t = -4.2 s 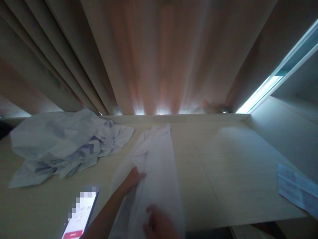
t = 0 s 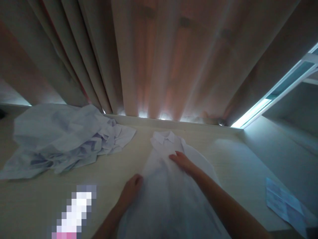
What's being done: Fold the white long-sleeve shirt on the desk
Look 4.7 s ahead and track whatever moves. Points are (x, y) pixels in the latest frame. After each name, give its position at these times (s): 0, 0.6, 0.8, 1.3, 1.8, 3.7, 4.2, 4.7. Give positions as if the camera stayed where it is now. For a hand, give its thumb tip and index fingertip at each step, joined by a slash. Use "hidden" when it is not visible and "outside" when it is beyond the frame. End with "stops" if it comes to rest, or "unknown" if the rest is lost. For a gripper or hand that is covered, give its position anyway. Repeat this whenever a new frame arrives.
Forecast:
white long-sleeve shirt: (169, 191) (185, 187) (187, 186) (180, 191) (197, 189) (189, 215) (217, 231) outside
left hand: (142, 178)/(143, 182) (177, 186)/(178, 183) (178, 181)/(178, 182) (162, 152)/(161, 149) (166, 190)/(169, 184) unknown
right hand: (171, 156)/(170, 156) (160, 153)/(164, 148) (161, 153)/(164, 150) (166, 170)/(161, 171) (213, 135)/(205, 137) unknown

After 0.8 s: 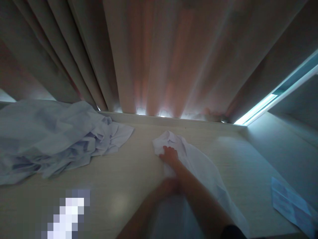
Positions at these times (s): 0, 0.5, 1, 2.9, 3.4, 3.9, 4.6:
white long-sleeve shirt: (189, 189) (182, 196) (202, 195) outside outside outside (168, 186)
left hand: (179, 185)/(179, 186) (162, 153)/(160, 150) (166, 196)/(170, 189) unknown
right hand: (161, 154)/(164, 150) (167, 176)/(161, 177) (222, 136)/(212, 138) unknown

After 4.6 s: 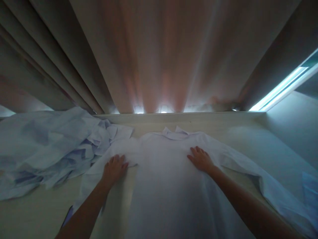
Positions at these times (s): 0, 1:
white long-sleeve shirt: (174, 189) (182, 199)
left hand: (126, 163)/(126, 159) (66, 214)/(64, 216)

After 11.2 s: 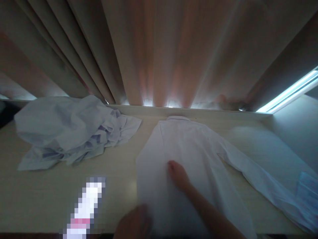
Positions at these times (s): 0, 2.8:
white long-sleeve shirt: (184, 179) (190, 203)
left hand: (150, 212)/(148, 204) outside/(127, 231)
right hand: (171, 166)/(168, 164) outside

